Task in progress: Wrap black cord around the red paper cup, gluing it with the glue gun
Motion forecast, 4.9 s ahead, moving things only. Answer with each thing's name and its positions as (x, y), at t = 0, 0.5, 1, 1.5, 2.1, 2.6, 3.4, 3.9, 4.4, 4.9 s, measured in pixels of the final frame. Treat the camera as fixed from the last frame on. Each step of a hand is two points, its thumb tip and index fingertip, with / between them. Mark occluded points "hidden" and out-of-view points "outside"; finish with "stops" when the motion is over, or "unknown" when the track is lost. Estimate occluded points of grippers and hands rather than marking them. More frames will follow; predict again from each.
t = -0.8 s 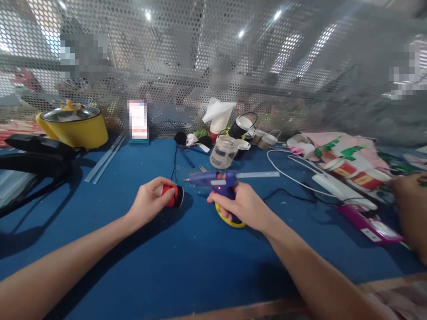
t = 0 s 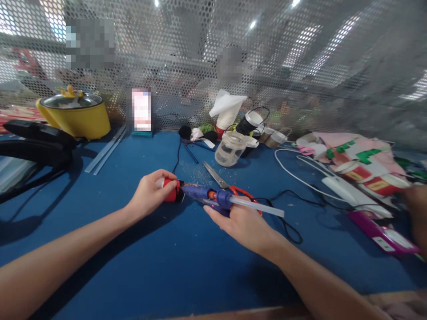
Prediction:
blue hot glue gun: (212, 196) (213, 199) (214, 202) (214, 203) (214, 204) (215, 201) (213, 192) (210, 188) (213, 190) (213, 198)
right hand: (208, 206)/(210, 209) (209, 208)/(211, 209) (210, 210)/(211, 211) (210, 211)/(211, 212) (211, 212)/(210, 212) (211, 209)/(213, 212) (209, 202)/(215, 213) (206, 198)/(210, 207) (208, 200)/(213, 213) (208, 207)/(214, 216)

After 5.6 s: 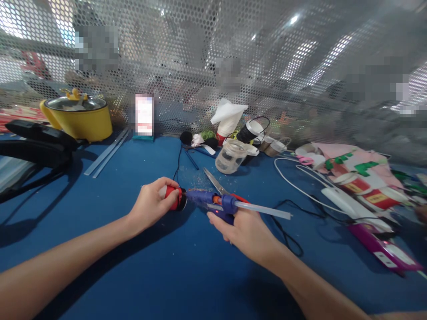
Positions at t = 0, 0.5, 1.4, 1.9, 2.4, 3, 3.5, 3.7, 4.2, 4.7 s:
red paper cup: (173, 198) (174, 200) (173, 197) (172, 194) (176, 196) (178, 199) (179, 204) (181, 205) (181, 203) (183, 197)
blue hot glue gun: (216, 201) (212, 195) (247, 154) (244, 143) (248, 144) stops
black cord: (179, 164) (179, 164) (179, 164) (179, 164) (181, 163) (187, 173) (191, 178) (190, 178) (186, 171) (184, 165)
left hand: (177, 190)/(177, 190) (176, 192)/(178, 190) (177, 187)/(175, 185) (176, 186)/(174, 183) (180, 193)/(181, 186) (183, 191)/(182, 187) (186, 193)/(183, 191) (187, 196)/(186, 194) (184, 198)/(185, 195) (188, 189)/(187, 186)
right hand: (211, 212)/(213, 222) (207, 207)/(210, 215) (240, 164)/(242, 165) (246, 138)/(244, 152) (183, 169)/(179, 186) (187, 172)/(182, 176) (192, 169)/(189, 176) (191, 171)/(189, 179) (187, 178)/(185, 187) (186, 178)/(188, 186)

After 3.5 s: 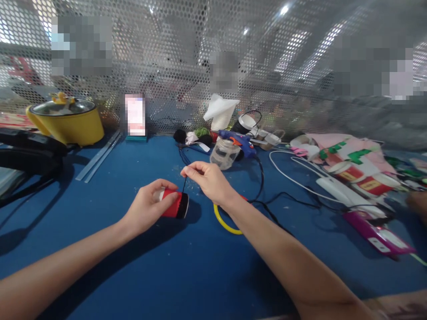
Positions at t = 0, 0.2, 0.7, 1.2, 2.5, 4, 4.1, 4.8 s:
blue hot glue gun: (238, 140) (238, 140) (238, 140) (238, 140) (238, 140) (240, 146) (234, 156) (210, 200)
black cord: (185, 178) (184, 178) (179, 170) (178, 165) (176, 169) (179, 172) (179, 172) (171, 168)
left hand: (179, 194)/(177, 191) (179, 196)/(179, 194) (175, 199)/(177, 195) (179, 189)/(178, 186) (175, 194)/(176, 185) (177, 201)/(184, 201) (177, 200)/(182, 201) (170, 190)/(169, 193)
right hand: (184, 169)/(181, 176) (183, 171)/(182, 178) (180, 178)/(179, 187) (179, 178)/(182, 186) (174, 212)/(173, 188) (235, 168)/(231, 159) (228, 180)/(222, 169) (202, 215)/(209, 224)

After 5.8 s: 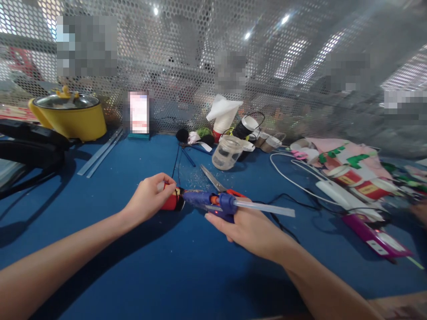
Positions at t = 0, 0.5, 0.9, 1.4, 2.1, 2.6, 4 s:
right hand: (209, 214)/(216, 225) (210, 217)/(211, 222) (209, 214)/(217, 228) (210, 208)/(230, 232) (211, 212)/(218, 224) (210, 218)/(213, 227) (211, 214)/(222, 229)

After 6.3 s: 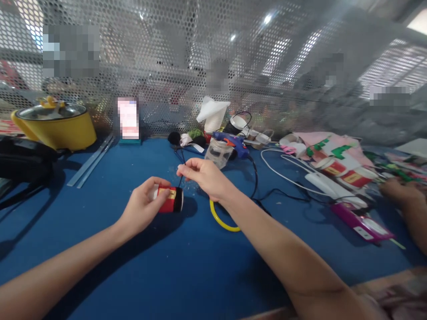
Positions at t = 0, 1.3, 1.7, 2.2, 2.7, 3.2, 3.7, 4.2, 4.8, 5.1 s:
red paper cup: (169, 199) (173, 206) (173, 206) (170, 202) (169, 199) (171, 212) (172, 209) (177, 219) (170, 203) (170, 199)
blue hot glue gun: (232, 141) (232, 141) (232, 141) (232, 141) (232, 141) (232, 141) (232, 141) (232, 141) (232, 138) (240, 127)
black cord: (181, 176) (183, 178) (178, 171) (177, 167) (179, 172) (181, 175) (181, 174) (177, 167) stops
left hand: (171, 190)/(170, 187) (174, 202)/(174, 200) (172, 206)/(174, 204) (170, 203)/(172, 199) (171, 207)/(174, 188) (176, 208)/(179, 196) (176, 206)/(181, 195) (181, 206)/(184, 208) (173, 192)/(174, 194) (172, 186)/(171, 190)
right hand: (177, 167)/(180, 175) (177, 172)/(182, 181) (173, 181)/(179, 188) (172, 179)/(178, 190) (180, 185)/(175, 199) (177, 214)/(173, 209) (182, 196)/(175, 197) (196, 176)/(192, 188) (227, 141)/(229, 149) (230, 142)/(230, 144)

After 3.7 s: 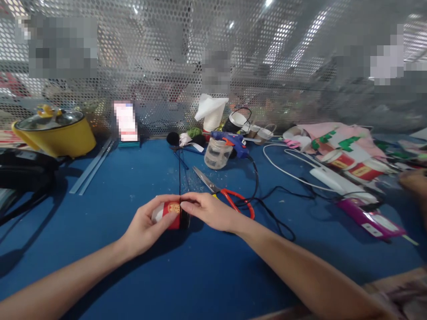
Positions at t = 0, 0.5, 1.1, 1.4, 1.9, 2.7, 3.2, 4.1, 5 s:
red paper cup: (171, 214) (177, 224) (170, 208) (169, 203) stops
blue hot glue gun: (231, 140) (231, 140) (230, 138) (236, 128) (213, 194) (210, 206) (211, 208) (214, 201) (215, 204)
left hand: (175, 212)/(180, 200) (179, 212)/(183, 212) (172, 197)/(173, 198) (171, 191)/(171, 194) (172, 191)/(172, 194) (172, 188)/(172, 193) (172, 188)/(172, 193) (174, 194)/(175, 195) (174, 193)/(174, 195)
right hand: (181, 201)/(174, 201) (193, 181)/(191, 192) (226, 141)/(227, 148) (228, 143)/(227, 145) (207, 208)/(213, 215) (208, 218)/(212, 221) (208, 219)/(211, 221) (208, 212)/(219, 223) (209, 217)/(221, 227)

